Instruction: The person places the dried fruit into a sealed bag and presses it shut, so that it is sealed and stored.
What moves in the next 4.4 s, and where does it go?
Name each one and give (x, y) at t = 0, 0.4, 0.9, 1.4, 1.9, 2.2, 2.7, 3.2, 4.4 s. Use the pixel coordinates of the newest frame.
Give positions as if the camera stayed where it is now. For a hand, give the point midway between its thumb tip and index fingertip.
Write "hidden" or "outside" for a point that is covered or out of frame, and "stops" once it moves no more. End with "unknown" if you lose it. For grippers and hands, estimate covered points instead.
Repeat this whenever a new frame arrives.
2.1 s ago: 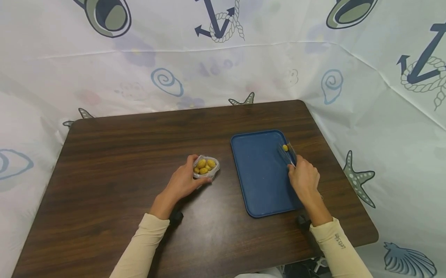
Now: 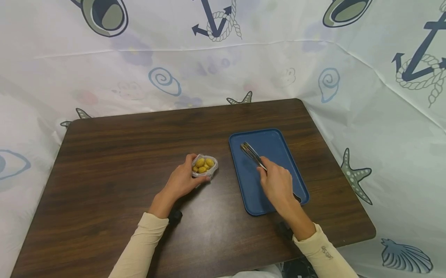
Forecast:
metal tongs: (269, 170) (261, 171) (246, 171) (236, 176) (242, 173) (252, 171) (265, 170) (277, 169) (300, 164)
small yellow dried fruit: (244, 147) (233, 149) (217, 152) (208, 159) hidden hidden hidden hidden hidden
right hand: (253, 164) (243, 166) (228, 167) (219, 170) (225, 168) (234, 165) (249, 163) (261, 161) (289, 157)

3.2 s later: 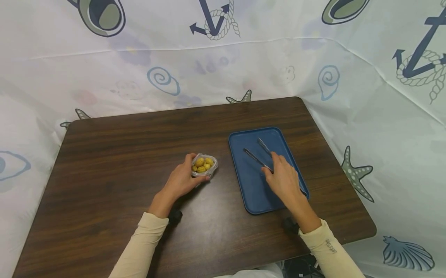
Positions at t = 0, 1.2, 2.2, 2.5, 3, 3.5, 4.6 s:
metal tongs: (276, 168) (300, 163) (314, 162) stops
right hand: (260, 160) (289, 156) (302, 155) (301, 156) (290, 148) (261, 150) (210, 173)

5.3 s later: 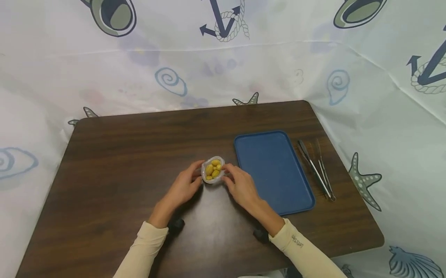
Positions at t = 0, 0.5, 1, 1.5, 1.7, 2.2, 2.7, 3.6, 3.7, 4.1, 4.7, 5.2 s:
clear zip bag of yellow dried fruit: (213, 171) (215, 171) (214, 171) (211, 166) (212, 166) (210, 165) (209, 167) (211, 168) (212, 167) (208, 165) (206, 166) (205, 156)
left hand: (199, 169) (201, 172) (196, 170) (189, 161) (188, 160) (186, 159) (180, 154) (185, 149) (186, 149) (180, 149) (175, 149) (192, 165)
right hand: (215, 174) (219, 174) (221, 172) (224, 163) (219, 167) (215, 168) (217, 177) (218, 185) (217, 178) (215, 162) (213, 159) (217, 149)

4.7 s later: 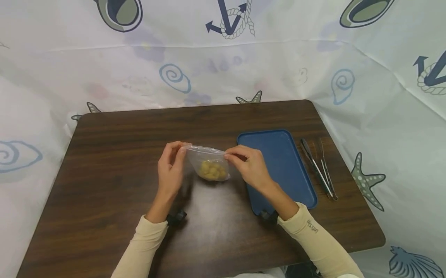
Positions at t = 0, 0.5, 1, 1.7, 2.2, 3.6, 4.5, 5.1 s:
clear zip bag of yellow dried fruit: (210, 164) (209, 153) (212, 156) (212, 152) (213, 153) (212, 173) (213, 176) (212, 177)
left hand: (180, 146) (196, 162) (192, 164) (192, 169) (191, 171) (193, 162) (197, 166) (199, 165)
right hand: (218, 157) (221, 146) (226, 147) (229, 139) (229, 138) (226, 158) (220, 162) (215, 164)

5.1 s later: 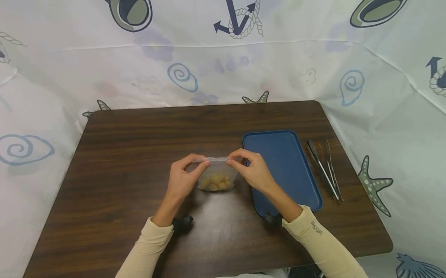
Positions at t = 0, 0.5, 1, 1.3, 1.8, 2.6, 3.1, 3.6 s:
right hand: (220, 162) (217, 163) (213, 165) (216, 166) (222, 165) (228, 163) (229, 166) unknown

